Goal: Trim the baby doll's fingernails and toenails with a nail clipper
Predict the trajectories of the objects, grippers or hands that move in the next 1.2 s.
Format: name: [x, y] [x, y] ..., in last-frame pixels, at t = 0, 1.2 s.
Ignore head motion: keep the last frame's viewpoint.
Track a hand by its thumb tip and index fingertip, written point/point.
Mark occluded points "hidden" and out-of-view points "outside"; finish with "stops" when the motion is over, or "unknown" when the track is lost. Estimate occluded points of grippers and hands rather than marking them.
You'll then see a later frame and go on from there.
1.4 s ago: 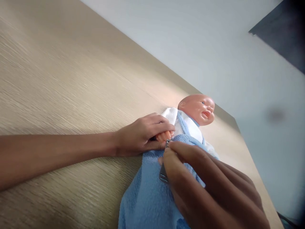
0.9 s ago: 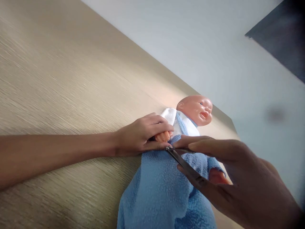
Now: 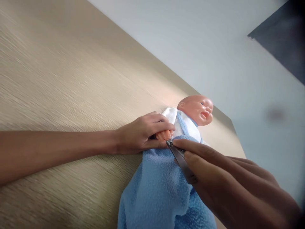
right hand: [195, 181]/[182, 170] [194, 167]/[178, 169]

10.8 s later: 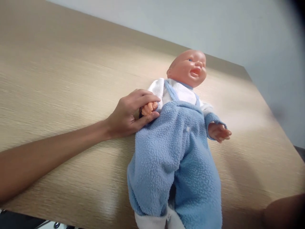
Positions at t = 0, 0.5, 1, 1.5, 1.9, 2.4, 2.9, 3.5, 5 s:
metal nail clipper: hidden hidden hidden hidden [216, 100] [214, 87] [215, 87] [207, 95] [207, 104]

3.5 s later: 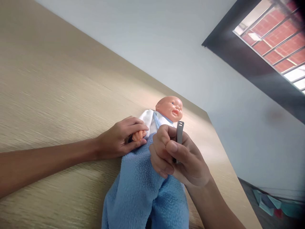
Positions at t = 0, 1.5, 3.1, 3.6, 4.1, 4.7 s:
metal nail clipper: [179, 141] [179, 147] hidden hidden hidden [147, 162]
right hand: [166, 139]/[169, 148] [173, 131]/[173, 155] unknown

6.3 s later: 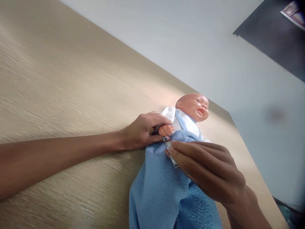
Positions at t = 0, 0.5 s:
metal nail clipper: [170, 151] [194, 152]
right hand: [181, 154]/[174, 158] [185, 146]/[195, 141]

